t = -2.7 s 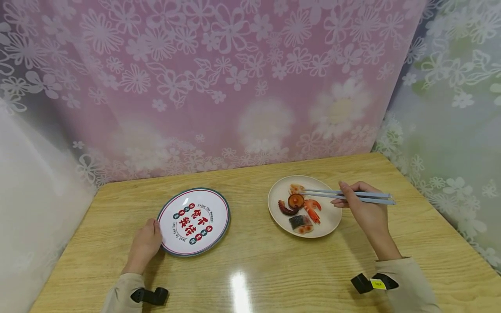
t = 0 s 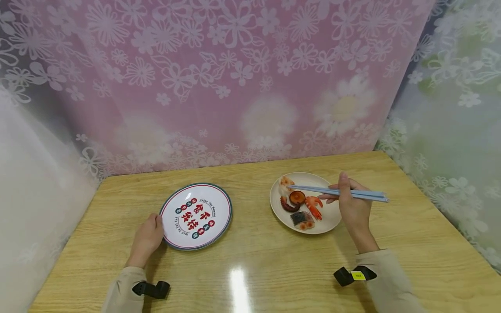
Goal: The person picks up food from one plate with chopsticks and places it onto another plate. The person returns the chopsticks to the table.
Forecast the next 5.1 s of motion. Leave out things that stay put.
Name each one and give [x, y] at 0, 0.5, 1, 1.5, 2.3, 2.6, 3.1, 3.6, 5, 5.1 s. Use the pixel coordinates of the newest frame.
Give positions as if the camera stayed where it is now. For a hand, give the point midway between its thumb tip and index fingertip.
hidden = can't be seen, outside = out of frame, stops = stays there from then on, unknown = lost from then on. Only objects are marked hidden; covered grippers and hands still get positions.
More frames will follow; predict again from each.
pair of light blue chopsticks: [338, 192] [327, 192] [317, 193] [313, 192] [298, 194] [291, 195] [277, 198] [267, 200] [252, 201] [252, 200]
lotus root slice: [287, 183] [276, 184] [267, 185] [263, 184] [250, 188] [244, 190] [230, 194] [222, 198] [212, 202] [211, 202]
right hand: [338, 180] [329, 180] [319, 180] [314, 180] [300, 182] [293, 184] [278, 186] [268, 188] [251, 195] [252, 194]

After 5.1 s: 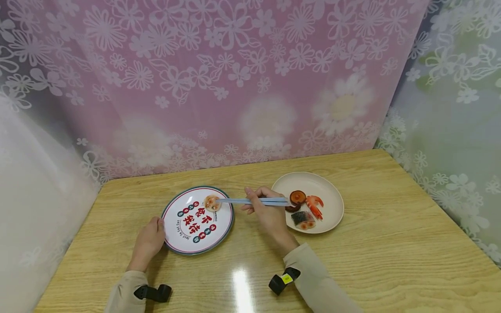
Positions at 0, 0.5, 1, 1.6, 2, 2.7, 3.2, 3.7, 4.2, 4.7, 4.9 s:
pair of light blue chopsticks: [252, 201] [256, 199] [259, 199] [271, 199] [295, 195] [317, 194] [325, 192] [326, 193] [331, 193] [324, 195] [318, 198]
dark red octopus tentacle: [291, 209] [291, 209] [291, 209] [291, 209] [291, 209] [291, 209] [291, 209] [288, 208] [287, 209] [282, 208] [277, 207]
right hand: [252, 195] [254, 194] [259, 194] [272, 194] [296, 189] [316, 186] [325, 184] [325, 184] [328, 183] [322, 186] [316, 188]

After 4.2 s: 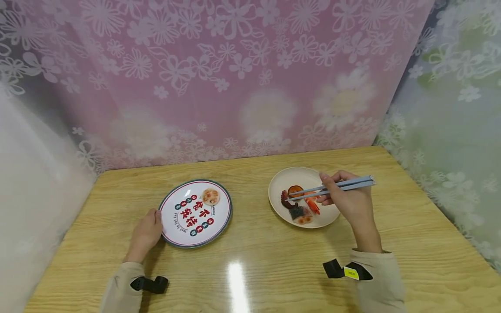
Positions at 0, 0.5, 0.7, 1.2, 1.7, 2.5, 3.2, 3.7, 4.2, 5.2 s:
pair of light blue chopsticks: [330, 189] [323, 191] [317, 194] [318, 191] [320, 188] [318, 187] [309, 189] [297, 193] [288, 195] [268, 206]
dark red octopus tentacle: [287, 203] [283, 203] [278, 202] [275, 197] [274, 189] [269, 185] [260, 187] [249, 192] [241, 196] [223, 206]
right hand: [327, 179] [321, 182] [315, 184] [317, 178] [321, 174] [322, 174] [311, 176] [299, 180] [291, 183] [269, 193]

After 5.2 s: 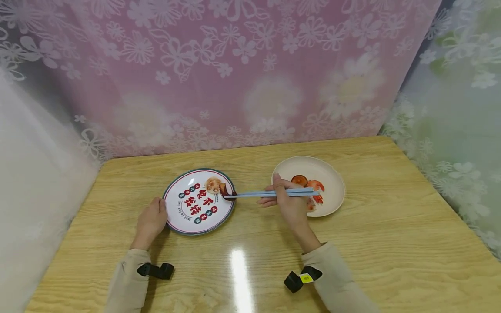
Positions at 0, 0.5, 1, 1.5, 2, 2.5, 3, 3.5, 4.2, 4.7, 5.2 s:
pair of light blue chopsticks: [272, 194] [260, 201] [254, 203] [253, 203] [261, 195] [296, 182] [344, 175] [356, 184] [359, 193] [352, 196] [343, 195]
dark red octopus tentacle: [226, 194] [217, 202] [210, 203] [212, 202] stops
right hand: [273, 181] [263, 189] [256, 192] [255, 195] [262, 187] [296, 175] [343, 166] [354, 175] [362, 185] [353, 189] [343, 187]

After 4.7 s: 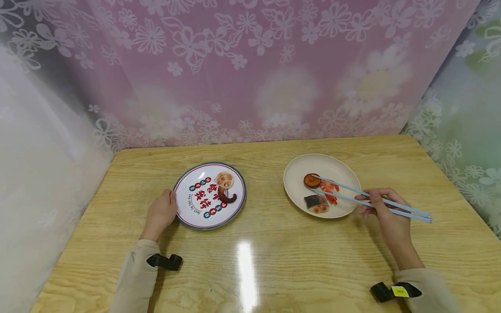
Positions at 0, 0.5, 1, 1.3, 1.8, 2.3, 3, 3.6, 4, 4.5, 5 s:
pair of light blue chopsticks: [369, 199] [360, 197] [364, 197] [364, 197] [364, 197] [366, 195] [361, 194] [355, 192] [354, 192] [352, 194] [357, 194]
round brown mushroom: [312, 180] [312, 176] [313, 175] [312, 175] [311, 174] [310, 173] [303, 174] [298, 173] [299, 175] [297, 179] [300, 175]
right hand: [371, 192] [361, 189] [365, 186] [366, 185] [367, 185] [372, 183] [365, 182] [361, 179] [358, 180] [356, 182] [362, 181]

